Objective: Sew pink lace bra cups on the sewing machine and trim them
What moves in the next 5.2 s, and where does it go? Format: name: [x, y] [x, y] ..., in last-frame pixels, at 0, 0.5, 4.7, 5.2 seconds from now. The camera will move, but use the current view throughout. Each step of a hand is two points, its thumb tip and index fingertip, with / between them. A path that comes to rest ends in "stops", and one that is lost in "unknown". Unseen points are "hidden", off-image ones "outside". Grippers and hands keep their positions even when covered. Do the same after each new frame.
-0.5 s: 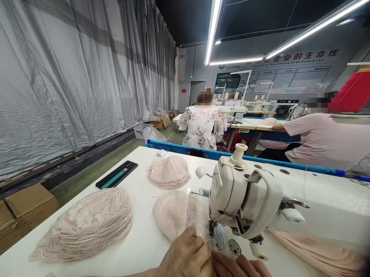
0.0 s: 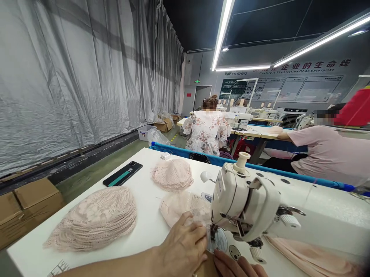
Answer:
pink lace bra cup: [185, 211] [175, 236] hidden hidden
left hand: [211, 254]/[211, 241] [157, 265]/[154, 272] unknown

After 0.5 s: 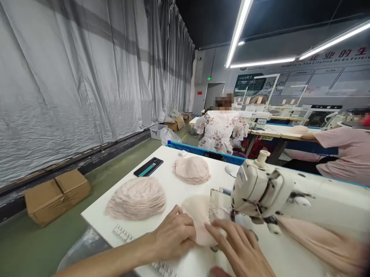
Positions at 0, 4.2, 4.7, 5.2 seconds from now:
pink lace bra cup: [203, 217] outside outside outside
left hand: [189, 237]/[188, 241] outside outside outside

